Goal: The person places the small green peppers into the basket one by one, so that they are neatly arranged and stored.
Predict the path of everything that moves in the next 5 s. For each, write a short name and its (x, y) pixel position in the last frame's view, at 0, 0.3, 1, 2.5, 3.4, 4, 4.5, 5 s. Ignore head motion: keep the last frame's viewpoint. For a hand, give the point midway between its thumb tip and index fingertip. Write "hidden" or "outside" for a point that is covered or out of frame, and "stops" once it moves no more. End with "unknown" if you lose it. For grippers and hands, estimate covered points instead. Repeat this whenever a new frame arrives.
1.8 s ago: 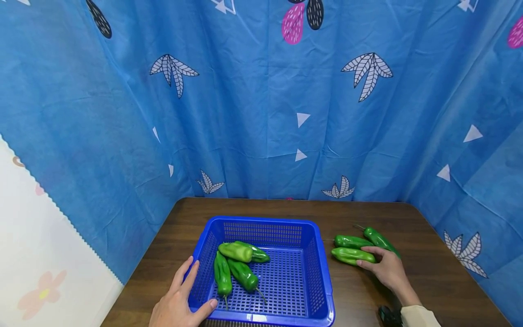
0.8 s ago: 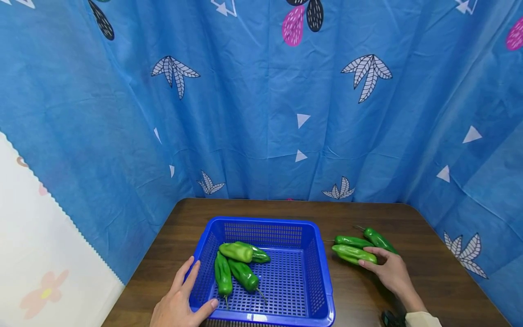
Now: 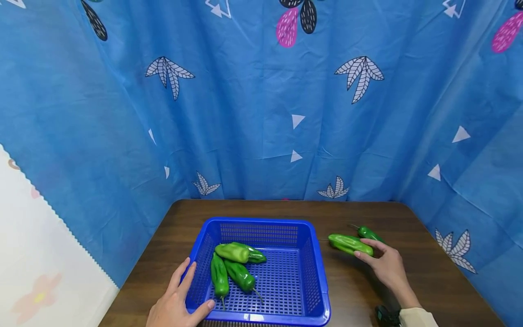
light green pepper: (351, 245) (351, 241) (342, 230) (309, 222) (293, 221) (278, 220) (262, 222) (249, 227)
right hand: (361, 248) (359, 243) (352, 231) (317, 223) (301, 221) (286, 221) (269, 223) (256, 228)

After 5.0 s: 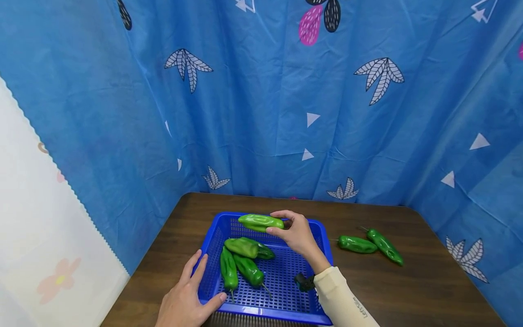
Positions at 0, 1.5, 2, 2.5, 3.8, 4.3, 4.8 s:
light green pepper: (261, 223) (245, 252) (243, 259) (242, 261) (243, 255) stops
right hand: (268, 225) (250, 253) (248, 260) (246, 262) (248, 249) (246, 249) (267, 226)

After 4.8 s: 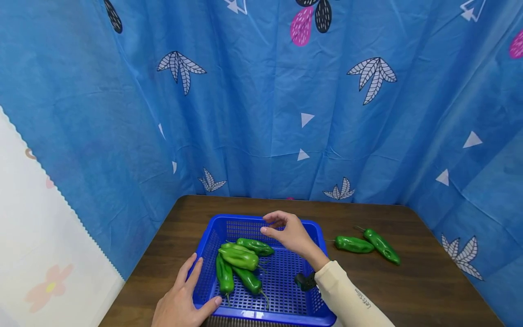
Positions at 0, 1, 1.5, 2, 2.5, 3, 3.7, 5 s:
right hand: (261, 227) (302, 205) (323, 205) (344, 211) (359, 220) (362, 230) (358, 237) (352, 243)

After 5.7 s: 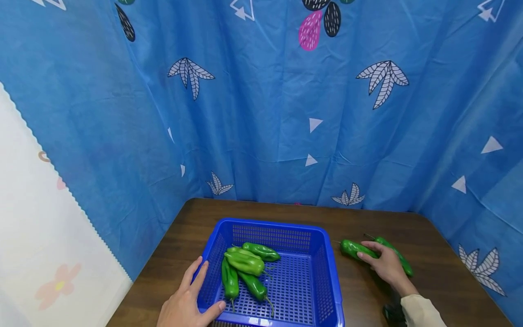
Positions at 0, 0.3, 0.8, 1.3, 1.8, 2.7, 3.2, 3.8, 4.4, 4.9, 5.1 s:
dark green pepper: (360, 252) (361, 249) (362, 242) (362, 234) (354, 225) (329, 219) (313, 217) (294, 220) (277, 221) (266, 225) (264, 226)
right hand: (362, 251) (362, 248) (364, 241) (364, 232) (357, 223) (330, 217) (314, 215) (294, 219) (277, 220) (266, 224) (263, 225)

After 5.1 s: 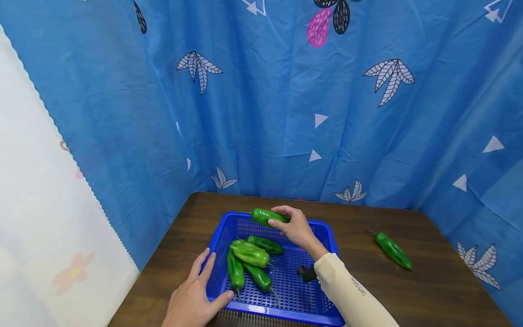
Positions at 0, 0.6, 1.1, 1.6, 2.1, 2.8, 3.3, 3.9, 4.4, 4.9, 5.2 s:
dark green pepper: (270, 219) (266, 222) (263, 228) (262, 233) (262, 235) (261, 239) stops
right hand: (269, 218) (265, 222) (261, 229) (259, 233) (259, 233) (258, 240) (257, 241) (259, 240) (262, 232) (269, 221) (279, 213)

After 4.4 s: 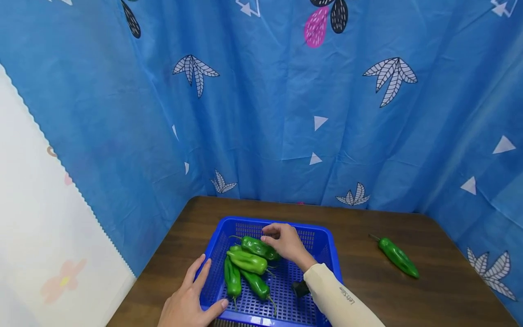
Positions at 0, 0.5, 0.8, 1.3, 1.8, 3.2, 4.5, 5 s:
right hand: (260, 238) (266, 226) (277, 218) (298, 208) (332, 203) (396, 228) (400, 246) (400, 248)

